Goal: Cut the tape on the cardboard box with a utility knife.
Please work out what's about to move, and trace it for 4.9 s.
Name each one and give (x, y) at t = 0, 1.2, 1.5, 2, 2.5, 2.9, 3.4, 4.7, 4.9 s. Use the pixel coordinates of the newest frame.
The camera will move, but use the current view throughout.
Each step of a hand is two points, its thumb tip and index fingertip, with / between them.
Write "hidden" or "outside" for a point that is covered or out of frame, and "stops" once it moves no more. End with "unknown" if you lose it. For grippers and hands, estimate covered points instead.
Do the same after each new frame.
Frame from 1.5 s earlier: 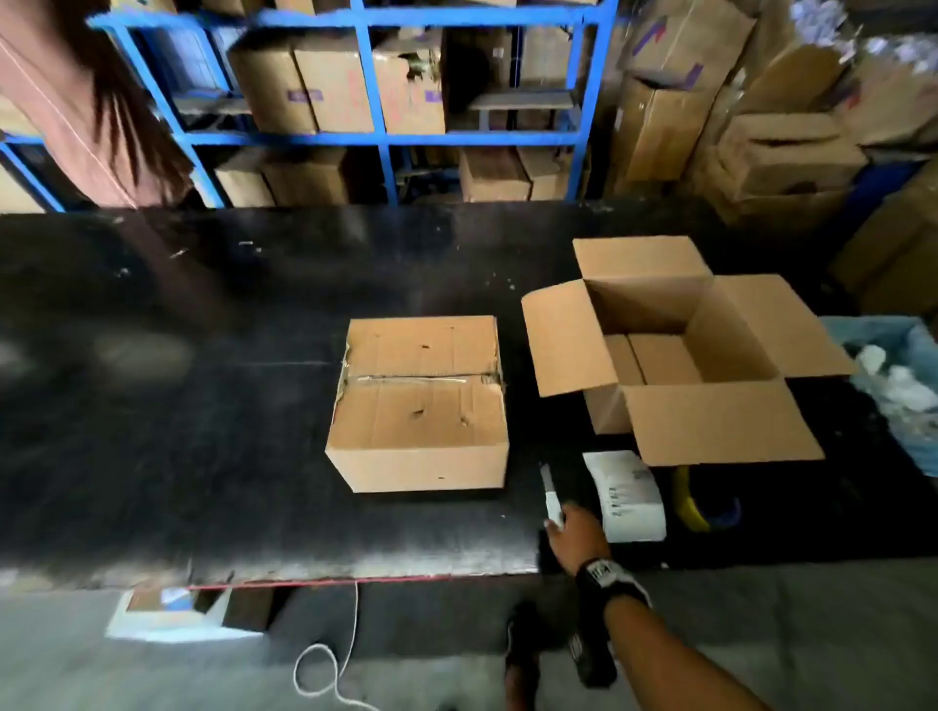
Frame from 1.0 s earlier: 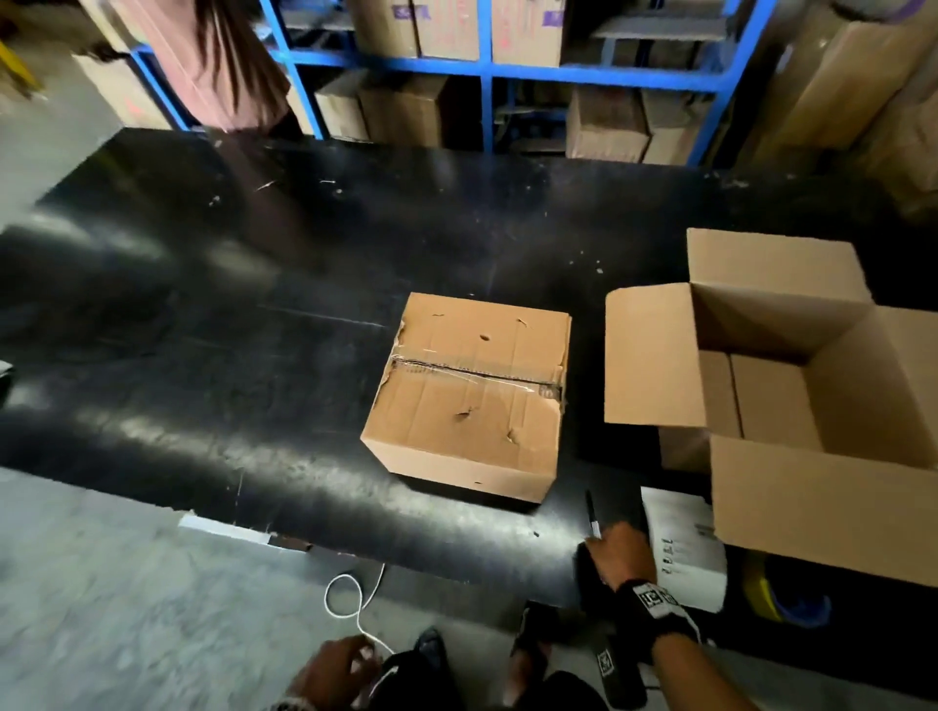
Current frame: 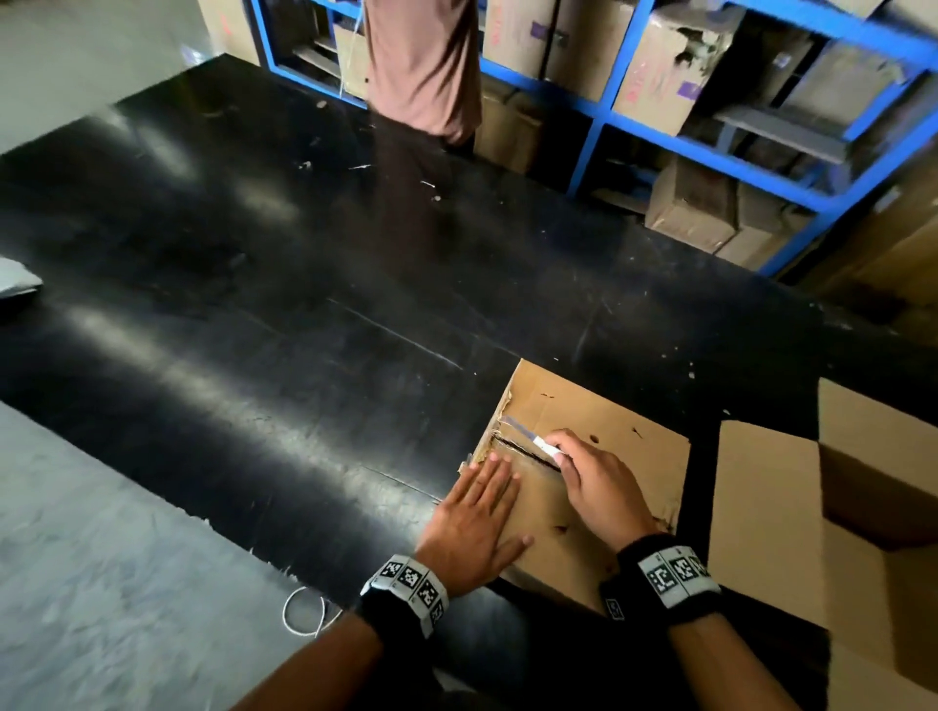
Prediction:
white utility knife: (538, 441) (547, 463) (546, 464) (623, 499) (776, 567) (773, 568) (745, 574) (525, 453) (514, 454)
left hand: (529, 535)/(514, 474) (528, 533)/(515, 470) (528, 534)/(515, 469) (528, 533)/(511, 474) (531, 538)/(511, 477) (534, 537)/(513, 477) (535, 538)/(516, 478) (502, 491)/(486, 443) (505, 490)/(487, 443)
right hand: (558, 457)/(546, 443) (561, 462)/(542, 448) (557, 463)/(537, 446) (617, 488)/(593, 485) (768, 582)/(724, 550) (718, 567)/(710, 547) (708, 576)/(685, 565) (528, 465)/(515, 468) (516, 467)/(506, 473)

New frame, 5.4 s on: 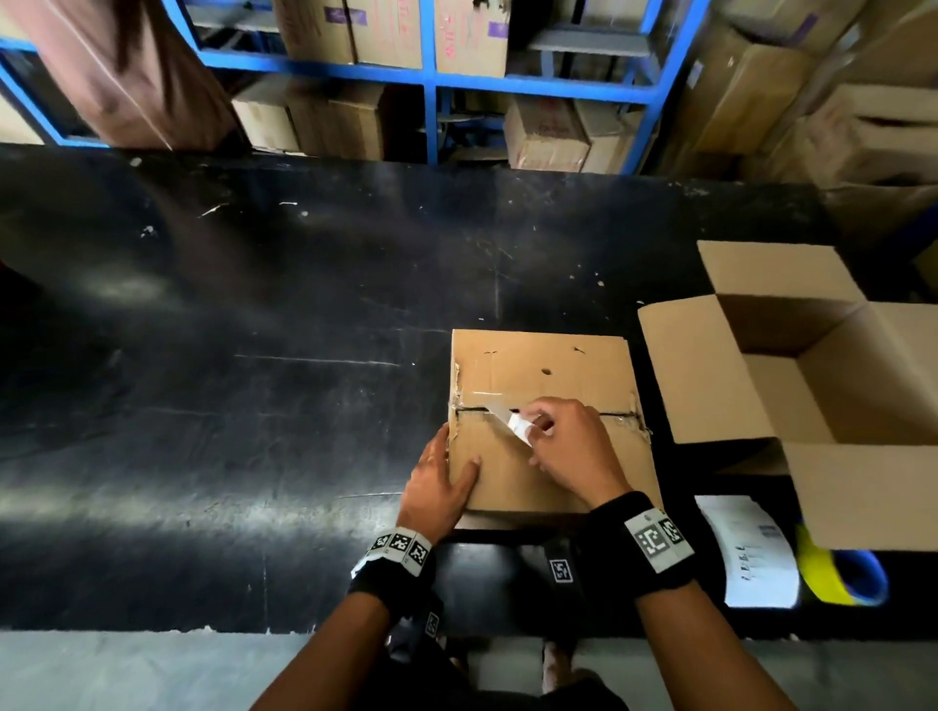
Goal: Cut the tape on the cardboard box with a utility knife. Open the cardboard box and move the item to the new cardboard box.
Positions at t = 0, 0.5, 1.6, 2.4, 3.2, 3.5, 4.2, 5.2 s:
white utility knife: (514, 422) (695, 496) (665, 554) stops
worn cardboard box: (547, 427) (549, 431) (550, 433) (559, 479) (560, 461) (561, 435) (552, 437) (565, 442)
left hand: (480, 457)/(448, 426) (498, 469)/(450, 431) (524, 504)/(451, 432) (433, 515)/(443, 484) (527, 478)/(489, 434) (524, 481)/(490, 438) (524, 480)/(485, 444) (565, 456)/(523, 402)
right hand: (526, 432)/(517, 413) (704, 513)/(697, 501) (636, 440)/(637, 436) (649, 546)/(644, 527) (625, 396)/(611, 380) (636, 289)/(628, 266) (554, 448)/(557, 445) (654, 470)/(652, 472)

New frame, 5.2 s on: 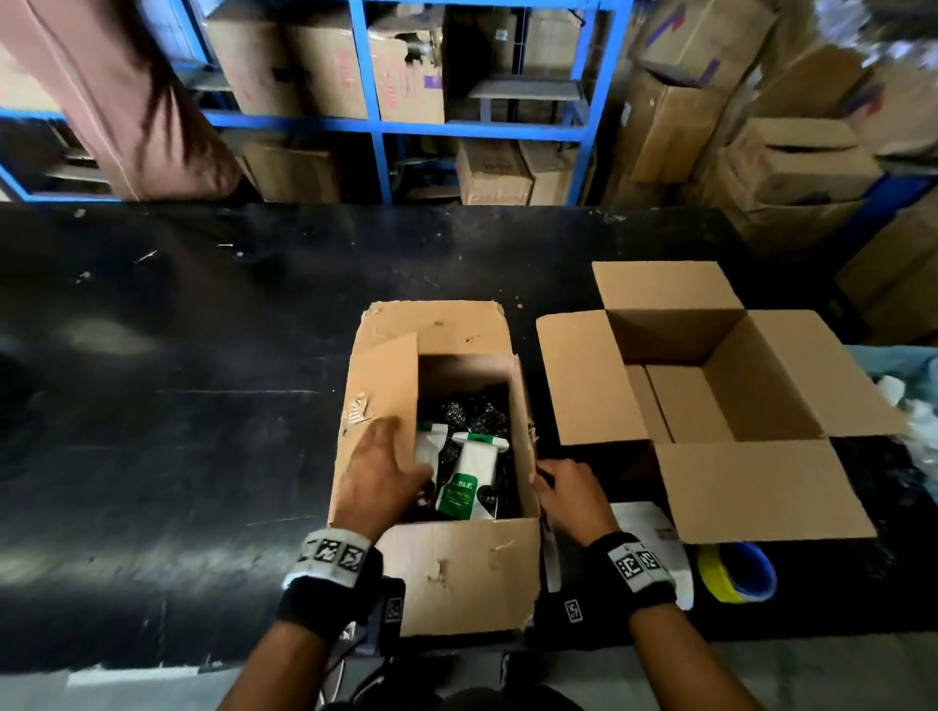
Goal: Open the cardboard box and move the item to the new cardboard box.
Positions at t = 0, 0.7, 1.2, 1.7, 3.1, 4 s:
worn cardboard box: (447, 454) (431, 456) (431, 443) stops
white and green packet: (429, 447) (429, 447) (429, 447) (418, 437) (575, 317) (657, 380)
white and green packet: (472, 476) (472, 476) (472, 476) (461, 471) (660, 346) (698, 408)
left hand: (428, 466)/(393, 417) (357, 471)/(332, 466) (439, 392)/(424, 383) (443, 462)/(430, 447) (594, 325)/(563, 313) (684, 394)/(662, 392)
right hand: (530, 476)/(532, 479) (531, 477)/(531, 481) (450, 414)/(465, 427) (457, 453)/(476, 457) (640, 326)/(651, 336) (688, 393)/(698, 393)

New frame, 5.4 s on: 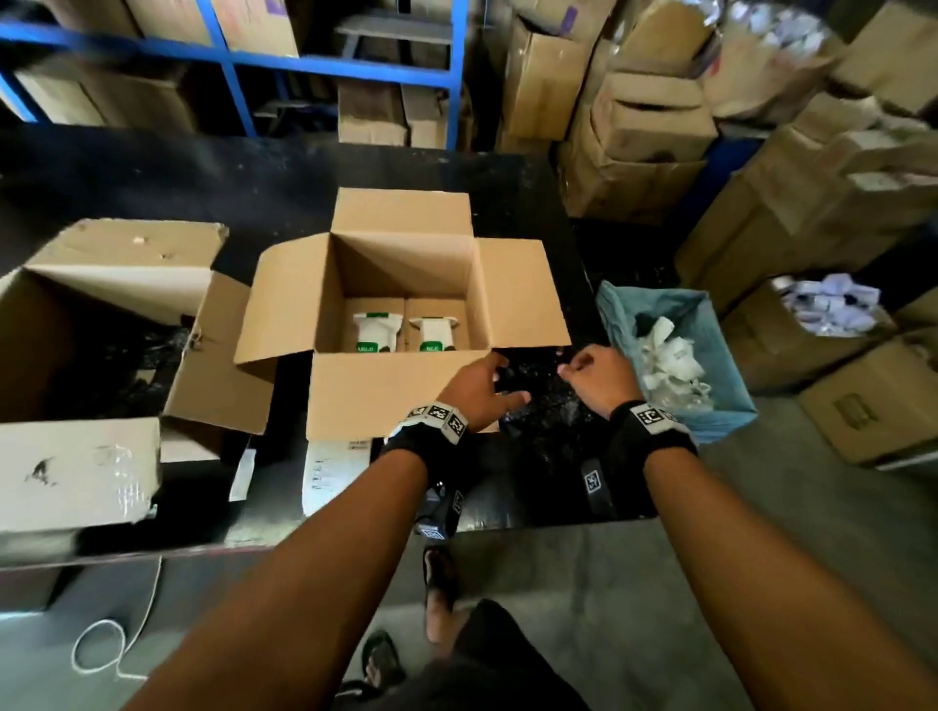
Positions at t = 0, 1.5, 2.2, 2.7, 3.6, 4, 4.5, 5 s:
large black bubble wrap: (545, 403) (558, 410) (638, 351) (554, 207) (425, 314) (425, 311) (420, 320) (420, 320)
left hand: (526, 397)/(503, 368) (547, 434)/(512, 399) (618, 389)/(603, 332) (526, 241)/(511, 169) (414, 323)/(414, 308) (425, 316)/(424, 310) (501, 293)/(488, 294) (497, 263)/(469, 281)
right hand: (559, 371)/(571, 375) (542, 401)/(539, 384) (626, 349)/(620, 336) (532, 188)/(527, 172) (455, 331)/(450, 310) (443, 299)/(440, 287) (555, 300)/(566, 289) (552, 290)/(547, 303)

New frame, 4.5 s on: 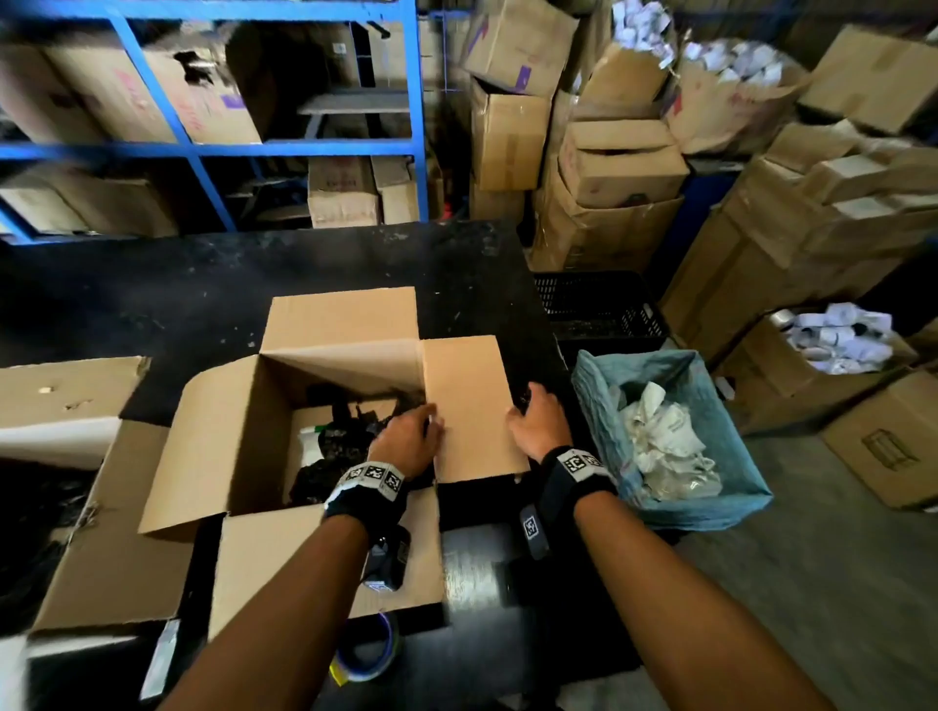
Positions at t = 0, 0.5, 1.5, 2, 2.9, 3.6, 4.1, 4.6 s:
small black bubble wrap: hidden hidden (484, 398) (480, 417) (346, 380) (368, 420) (357, 404) (346, 402)
left hand: (443, 417)/(434, 410) (434, 383)/(410, 398) (399, 348)/(393, 333) (410, 347)/(406, 338) (411, 518)/(409, 490) (355, 452)/(362, 426) (324, 394)/(328, 394) (308, 403)/(306, 395)
right hand: (510, 412)/(525, 392) (504, 402)/(501, 416) (476, 440)/(487, 389) (497, 438)/(492, 429) (349, 421)/(356, 394) (396, 432)/(391, 442) (386, 427)/(394, 418) (385, 389)/(396, 377)

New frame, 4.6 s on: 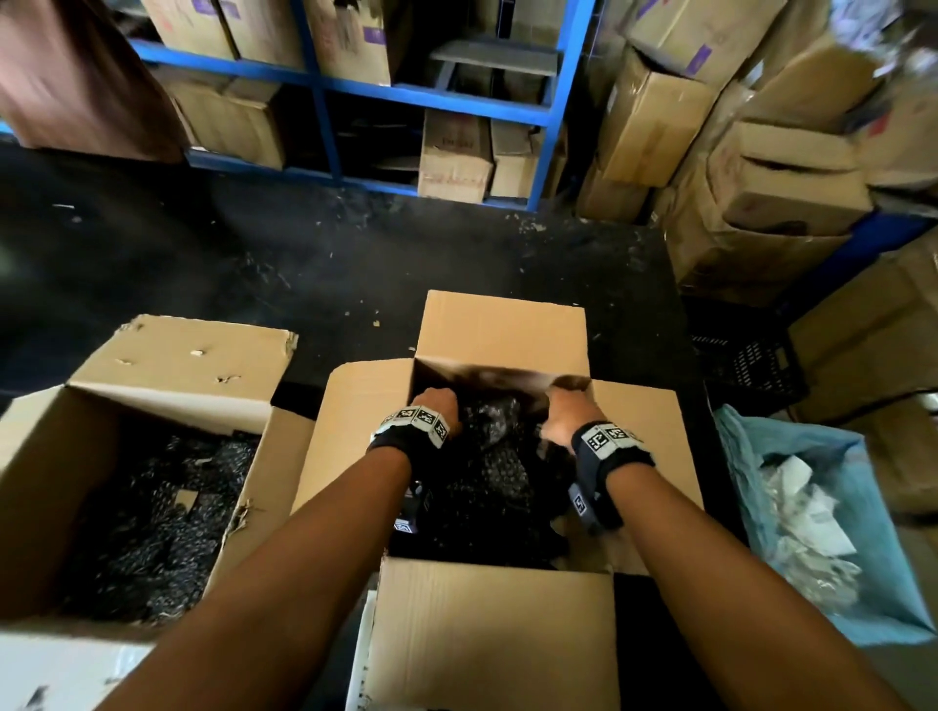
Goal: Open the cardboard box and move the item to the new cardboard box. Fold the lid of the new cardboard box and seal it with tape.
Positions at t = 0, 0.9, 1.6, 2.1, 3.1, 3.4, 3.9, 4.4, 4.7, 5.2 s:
new cardboard box: (495, 476) (495, 476) (507, 480) (514, 504) (513, 469) (512, 461) (512, 454) (513, 448) (515, 459) (508, 467)
small black bubble wrap: (498, 432) (519, 457) (519, 457) hidden hidden hidden hidden hidden hidden hidden
left hand: (454, 421)/(449, 408) (436, 460)/(450, 410) (349, 483)/(311, 470) (445, 548)/(460, 517) (448, 538)/(414, 467) (463, 504)/(445, 456) (473, 466)/(449, 420) (473, 465)/(449, 418) (466, 457)/(406, 404) (476, 472)/(453, 418)
right hand: (545, 429)/(553, 413) (558, 463)/(547, 421) (688, 523)/(704, 509) (613, 584)/(584, 545) (592, 547)/(595, 490) (577, 551)/(549, 510) (552, 514)/(558, 519) (574, 362)/(587, 348) (636, 335)/(608, 340) (548, 506)/(568, 455)

